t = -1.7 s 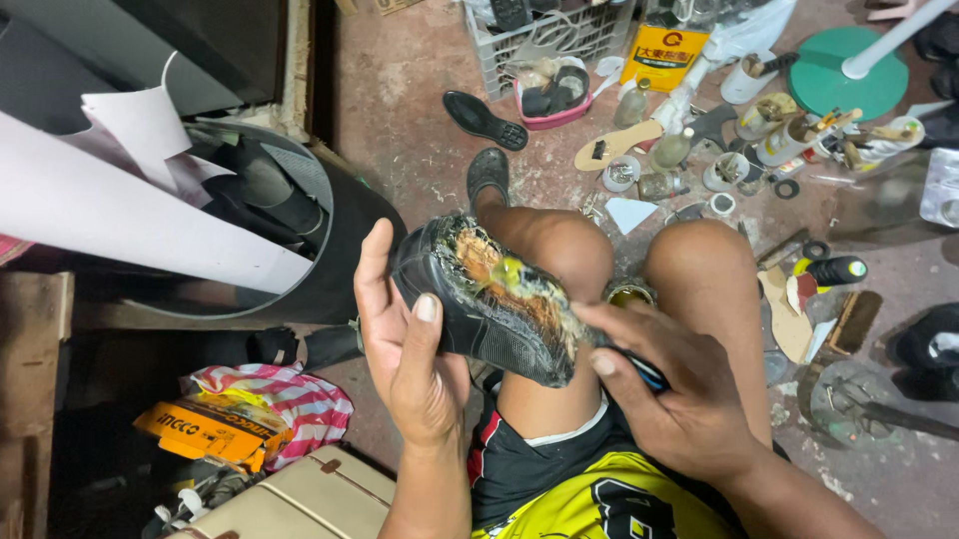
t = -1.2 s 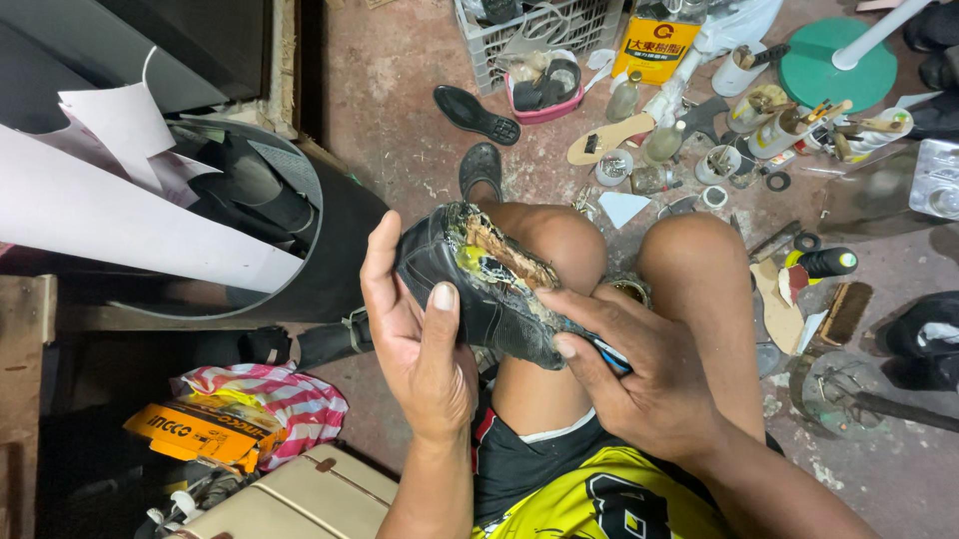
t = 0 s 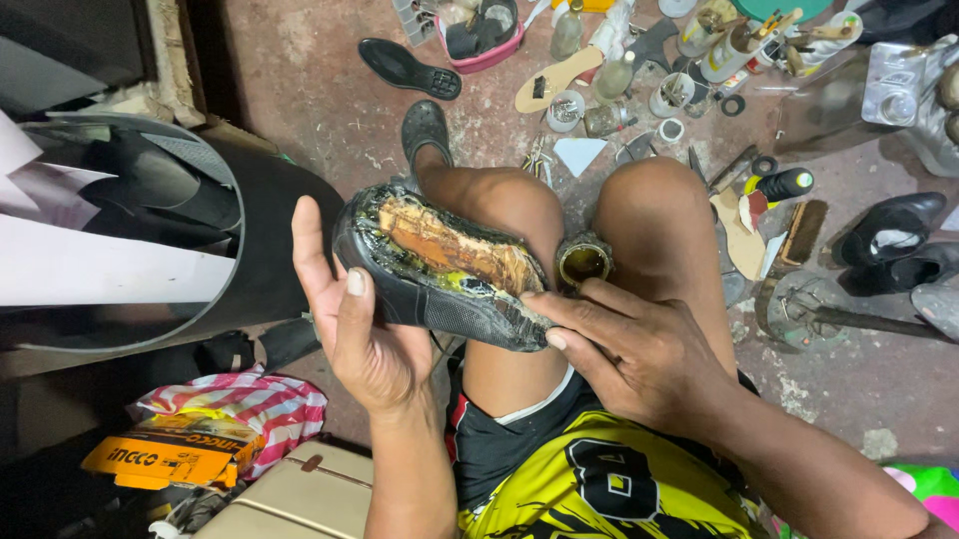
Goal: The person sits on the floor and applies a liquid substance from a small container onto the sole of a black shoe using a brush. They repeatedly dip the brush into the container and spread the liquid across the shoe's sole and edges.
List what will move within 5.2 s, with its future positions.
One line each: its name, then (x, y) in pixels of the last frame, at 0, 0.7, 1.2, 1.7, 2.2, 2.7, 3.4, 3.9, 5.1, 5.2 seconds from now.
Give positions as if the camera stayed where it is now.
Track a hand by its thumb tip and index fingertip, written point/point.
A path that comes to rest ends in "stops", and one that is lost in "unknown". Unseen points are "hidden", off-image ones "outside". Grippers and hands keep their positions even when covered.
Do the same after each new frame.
black shoe with stripped sole: (439, 266) (437, 263) (429, 266) (429, 269) (421, 274) (424, 271) (415, 263) (405, 261) (411, 276) (412, 276)
glue-coated toothbrush with blue and black handle: (521, 308) (477, 286) (500, 305) (563, 327) (623, 272) (647, 273) (555, 306) (525, 312) (549, 329) (553, 333)
left hand: (361, 276)/(307, 197) (375, 285)/(319, 212) (352, 282)/(304, 211) (340, 288)/(292, 218) (371, 321)/(260, 244) (370, 306)/(281, 235) (367, 291)/(263, 242) (361, 286)/(259, 243) (356, 292)/(252, 259) (354, 296)/(250, 259)
right hand: (559, 341)/(534, 299) (514, 319)/(489, 271) (536, 341)/(512, 297) (615, 363)/(580, 312) (662, 323)/(652, 291) (659, 277)/(656, 266) (586, 333)/(568, 291) (556, 347)/(532, 309) (584, 363)/(550, 324) (595, 363)/(555, 326)

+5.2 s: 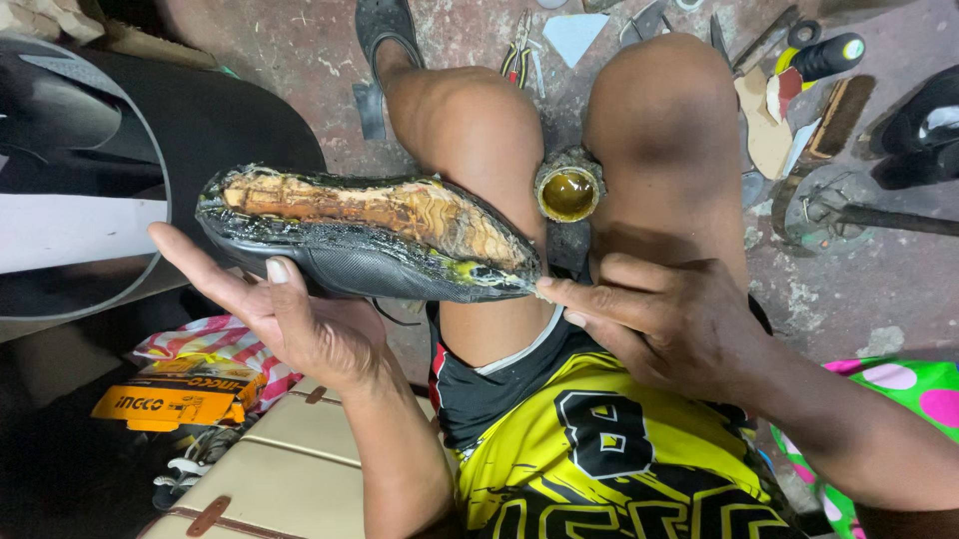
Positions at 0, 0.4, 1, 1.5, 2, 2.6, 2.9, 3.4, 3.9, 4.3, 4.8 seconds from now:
glue-coated toothbrush with blue and black handle: (539, 289) (578, 295) (527, 273) (548, 288) (558, 270) (477, 227) (454, 226) (459, 214) (528, 216) (559, 287) (568, 284)
left hand: (292, 266)/(163, 229) (290, 262)/(167, 230) (293, 250)/(169, 223) (287, 248)/(174, 228) (282, 246)/(169, 224) (280, 253)/(165, 237) (284, 252)/(169, 230) (293, 250)/(163, 235) (283, 245)/(153, 236) (276, 240)/(156, 226) (277, 237)/(168, 223)
right hand: (589, 320)/(540, 282) (622, 324)/(584, 289) (563, 302)/(535, 264) (590, 319)/(558, 284) (591, 300)/(569, 262) (495, 274)/(495, 217) (484, 272)/(478, 216) (500, 265)/(493, 200) (546, 268)/(552, 209) (590, 314)/(579, 277) (597, 317)/(587, 278)

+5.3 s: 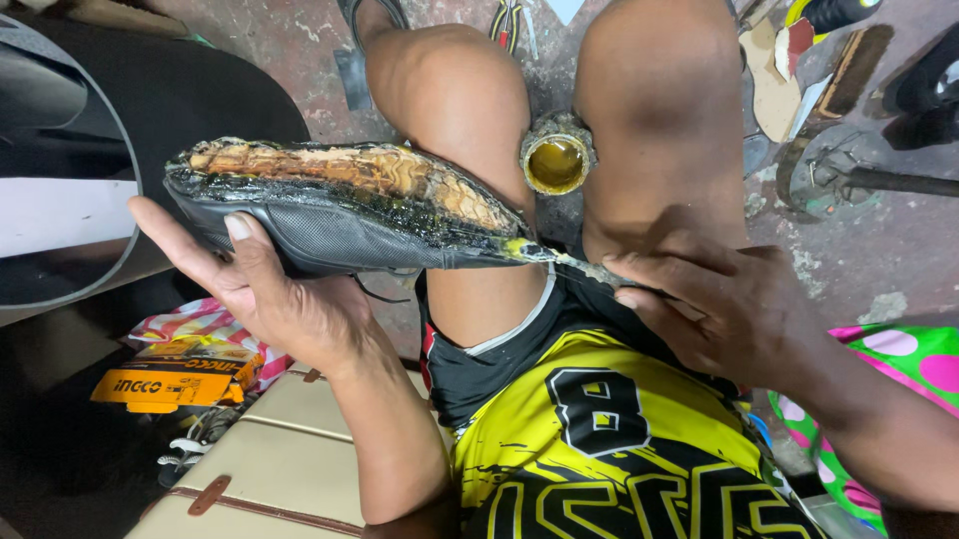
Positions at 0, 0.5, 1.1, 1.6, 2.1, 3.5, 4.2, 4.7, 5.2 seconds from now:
black shoe with stripped sole: (348, 205) (348, 201) (348, 203) (351, 203) (346, 205) (418, 269) (438, 307) (408, 236) (402, 176)
glue-coated toothbrush with blue and black handle: (598, 273) (548, 266) (568, 267) (602, 277) (584, 277) (621, 219) (598, 205) (663, 79) outside
left hand: (238, 220)/(140, 205) (245, 222)/(127, 199) (248, 219)/(135, 198) (251, 222)/(140, 195) (257, 230)/(144, 200) (270, 278)/(320, 218) (370, 328)/(399, 268) (317, 275)/(354, 224) (305, 270)/(336, 190)
right hand: (622, 305)/(616, 265) (578, 294)/(564, 254) (602, 299)/(599, 254) (630, 306)/(621, 265) (614, 306)/(605, 267) (637, 256)/(600, 246) (612, 243)/(581, 229) (671, 140)/(631, 129) (648, 81)/(631, 66)

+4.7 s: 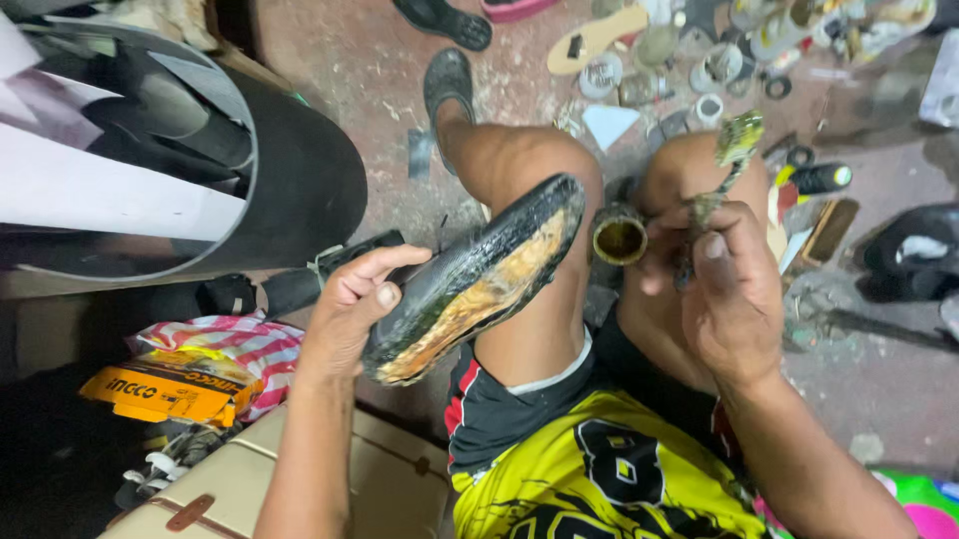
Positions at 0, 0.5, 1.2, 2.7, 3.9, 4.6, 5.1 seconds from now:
black shoe with stripped sole: (472, 280) (482, 230) (481, 277) (399, 260) (434, 259) (431, 268) (417, 264)
glue-coated toothbrush with blue and black handle: (710, 199) (747, 141) (498, 153) (726, 270) (528, 285) (493, 311) (529, 287)
left hand: (396, 296)/(424, 261) (392, 290)/(418, 231) (419, 255)/(449, 242) (362, 262)/(380, 235) (372, 249)/(401, 225) (368, 280)/(382, 231) (343, 274)/(373, 226)
right hand: (712, 243)/(679, 229) (707, 199)/(692, 186) (507, 211)/(473, 185) (767, 280)/(738, 253) (543, 310)/(544, 262) (537, 329)/(510, 291) (553, 310)/(544, 266)

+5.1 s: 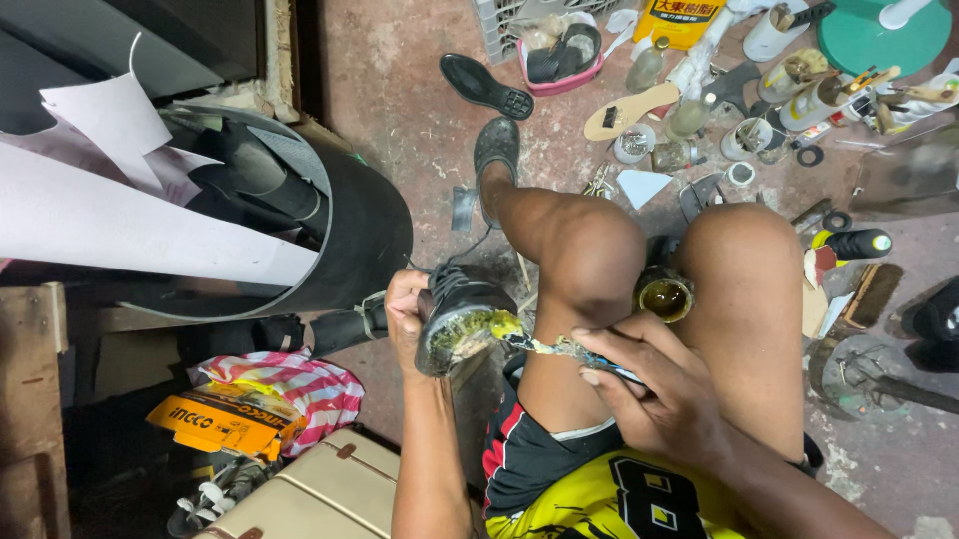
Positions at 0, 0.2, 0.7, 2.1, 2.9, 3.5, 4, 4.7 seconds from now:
black shoe with stripped sole: (466, 319) (472, 322) (467, 323) (475, 322) (492, 272) (482, 261) (456, 247) (428, 225)
glue-coated toothbrush with blue and black handle: (569, 349) (572, 347) (572, 350) (555, 359) (546, 333) (584, 264) (560, 293) (676, 249)
left hand: (403, 325)/(428, 283) (399, 325)/(430, 285) (418, 342)/(422, 290) (424, 329)/(426, 285) (422, 277)/(445, 270) (431, 268)/(458, 249) (438, 268)/(457, 255) (422, 269)/(442, 240)
right hand: (591, 371)/(584, 331) (593, 369)/(586, 328) (603, 371)/(588, 330) (587, 378)/(561, 342) (579, 348)/(553, 311) (613, 301)/(593, 260) (597, 329)/(567, 291) (703, 290)/(659, 298)

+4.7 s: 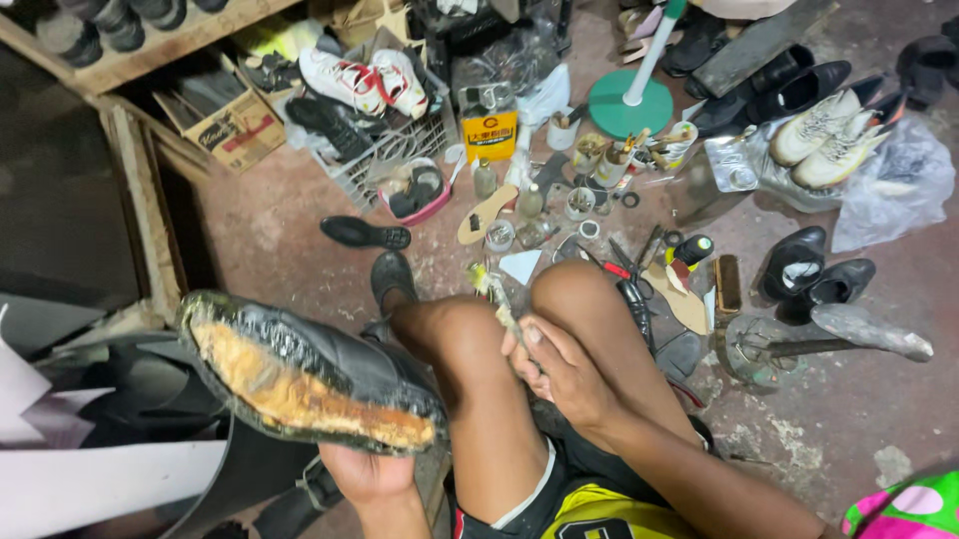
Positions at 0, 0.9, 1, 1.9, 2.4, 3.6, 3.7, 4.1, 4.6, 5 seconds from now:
black shoe with stripped sole: (315, 374) (425, 423) (415, 422) (367, 296) (358, 336) (400, 433) (379, 437) (347, 395) (355, 398) (371, 402)
glue-coated toothbrush with blue and black handle: (503, 311) (485, 366) (484, 360) (470, 309) (461, 277) (438, 308) (469, 272) (574, 320) (557, 371) (522, 351)
left hand: (323, 416)/(334, 382) (393, 412)/(409, 368) (393, 403)/(411, 359) (382, 310)/(401, 271) (381, 327)/(388, 271) (386, 400)/(403, 355) (382, 391)/(398, 351) (339, 424)/(353, 392) (352, 430)/(371, 392) (360, 435)/(380, 397)
right hand: (535, 333)/(512, 353) (452, 372)/(451, 377) (463, 357)/(449, 358) (525, 317)/(498, 316) (503, 339)/(477, 330) (470, 338)/(466, 348) (491, 310)/(488, 319) (608, 350)/(599, 349) (597, 396)/(562, 348) (554, 380)/(562, 376)

